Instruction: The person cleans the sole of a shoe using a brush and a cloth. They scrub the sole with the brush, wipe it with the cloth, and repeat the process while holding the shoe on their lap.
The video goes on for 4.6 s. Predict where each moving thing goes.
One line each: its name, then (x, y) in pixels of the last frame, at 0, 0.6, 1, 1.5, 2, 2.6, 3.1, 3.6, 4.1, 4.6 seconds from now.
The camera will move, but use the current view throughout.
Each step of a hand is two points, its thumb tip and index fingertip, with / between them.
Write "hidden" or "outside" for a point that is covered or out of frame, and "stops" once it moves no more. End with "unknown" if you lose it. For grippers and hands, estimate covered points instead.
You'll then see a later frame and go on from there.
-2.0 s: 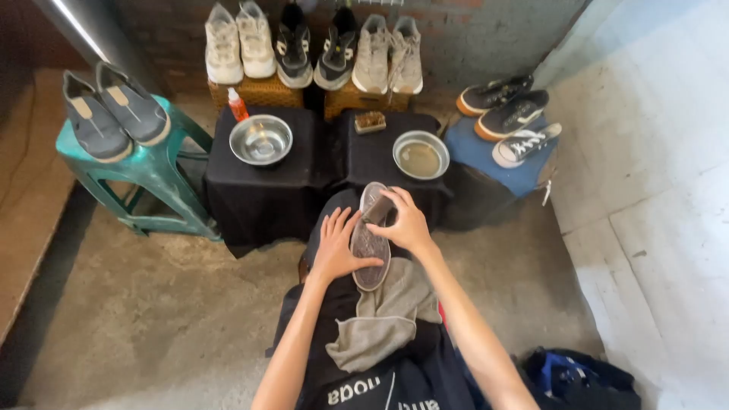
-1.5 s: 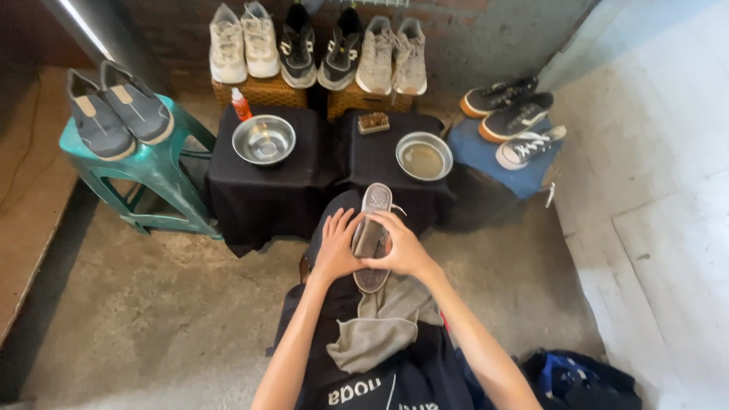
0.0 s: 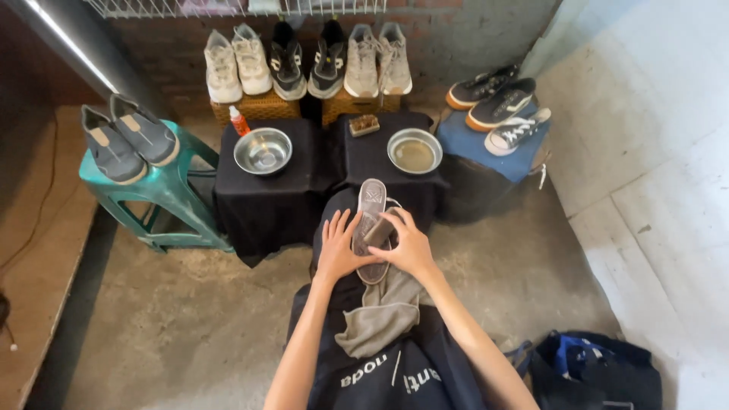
dark wooden scrub brush: (380, 230) (366, 239) (366, 232) (382, 202) (368, 226) (368, 221) (374, 203) (376, 190) (375, 182) (376, 182)
right hand: (370, 251)/(381, 214) (356, 265)/(360, 227) (355, 256)/(360, 217) (369, 218)/(381, 187) (356, 248)/(359, 210) (358, 245)/(358, 208) (365, 224)/(367, 189) (365, 211)/(368, 177) (367, 204)/(368, 170) (365, 202)/(369, 169)

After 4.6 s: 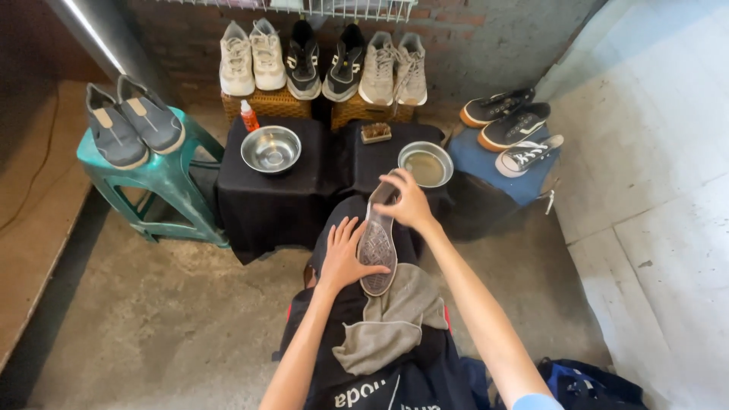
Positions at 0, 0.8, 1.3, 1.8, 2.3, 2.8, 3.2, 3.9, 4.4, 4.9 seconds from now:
dark wooden scrub brush: (386, 192) (397, 188) (395, 196) (387, 218) (397, 214) (397, 204) (386, 183) (387, 183) (404, 188) (398, 186)
right hand: (373, 212)/(380, 178) (384, 198)/(398, 174) (381, 213)/(391, 183) (376, 240)/(380, 206) (383, 235)/(391, 203) (383, 222)/(391, 193) (371, 202)/(381, 174) (373, 203)/(381, 175) (389, 205)/(400, 178) (383, 203)/(394, 178)

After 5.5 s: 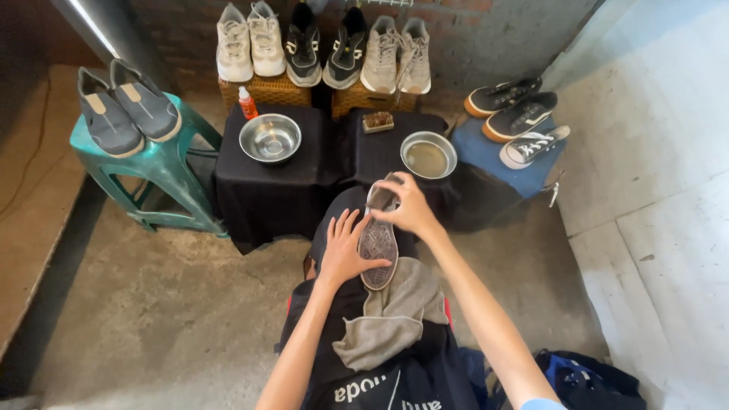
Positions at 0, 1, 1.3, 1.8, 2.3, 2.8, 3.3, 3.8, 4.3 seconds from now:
dark wooden scrub brush: (384, 196) (381, 232) (386, 178) (393, 185) (381, 199) (383, 212) (397, 192) (399, 199) (390, 209)
left hand: (390, 268)/(370, 215) (389, 269)/(359, 209) (393, 271)/(355, 206) (391, 270)/(363, 211) (392, 270)/(352, 204) (391, 270)/(358, 206) (390, 269)/(369, 214) stops
right hand: (371, 215)/(377, 183) (379, 258)/(372, 223) (374, 200)/(380, 167) (380, 205)/(388, 173) (365, 217)/(377, 189) (370, 231)/(377, 197) (384, 215)/(391, 182) (389, 226)/(390, 191) (382, 234)/(384, 201)

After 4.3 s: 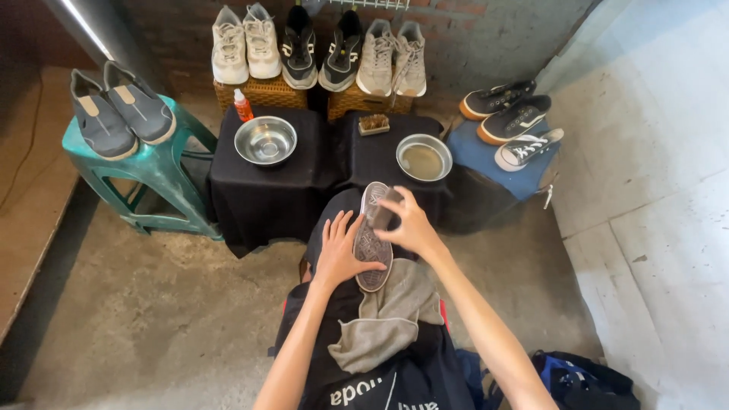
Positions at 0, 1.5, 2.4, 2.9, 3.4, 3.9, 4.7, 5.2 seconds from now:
dark wooden scrub brush: (385, 212) (387, 210) (380, 224) (378, 222) (376, 224) (371, 235) (380, 195) (377, 203)
right hand: (377, 237)/(379, 203) (373, 229)/(381, 198) (369, 245)/(372, 209) (367, 247)/(366, 210) (367, 249)/(365, 213) (366, 261)/(363, 224) (368, 216)/(376, 185) (366, 226)/(371, 193)

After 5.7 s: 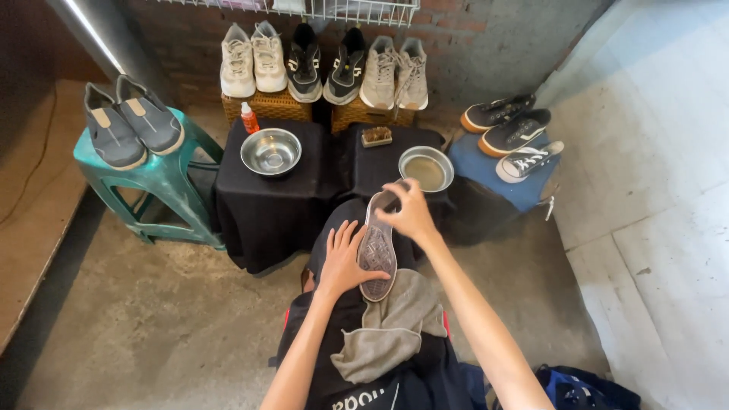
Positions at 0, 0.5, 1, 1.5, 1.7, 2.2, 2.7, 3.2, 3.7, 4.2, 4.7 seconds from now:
dark wooden scrub brush: (390, 199) (389, 189) (384, 192) (397, 188) (381, 207) (398, 212) (398, 209) (392, 196) (391, 189) (400, 195) (401, 191)
right hand: (376, 214)/(384, 187) (374, 204)/(383, 178) (371, 210)/(376, 180) (384, 202)/(394, 177) (371, 233)/(372, 200) (388, 237)/(388, 207) (386, 233)/(389, 203) (378, 217)/(382, 189) (376, 206)/(386, 181) (385, 210)/(394, 184) (387, 210)/(396, 183)

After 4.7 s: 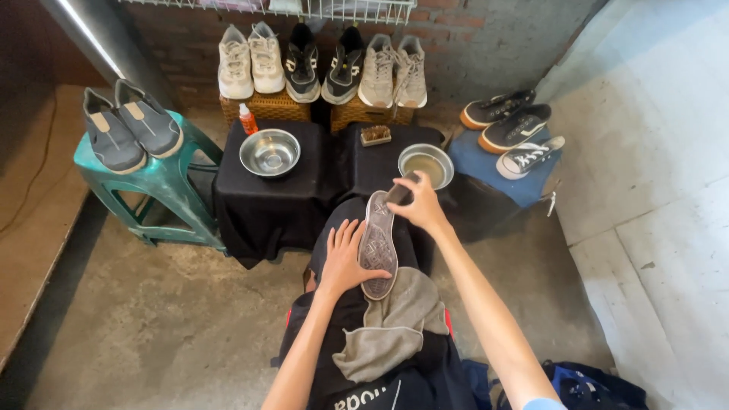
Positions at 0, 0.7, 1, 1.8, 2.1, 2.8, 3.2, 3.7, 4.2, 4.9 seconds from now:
dark wooden scrub brush: (401, 190) (385, 191) (383, 185) (372, 229) (391, 204) (388, 248) (382, 228) (379, 229) (377, 230) (385, 210)
left hand: (390, 282)/(365, 222) (391, 281)/(361, 220) (394, 282)/(355, 216) stops
right hand: (387, 209)/(395, 182) (373, 213)/(379, 186) (372, 207)/(376, 178) (368, 257)/(360, 225) (379, 225)/(384, 195) (377, 277)/(380, 242) (372, 250)/(374, 219) (369, 253)/(368, 221) (370, 254)/(366, 222) (374, 233)/(378, 201)

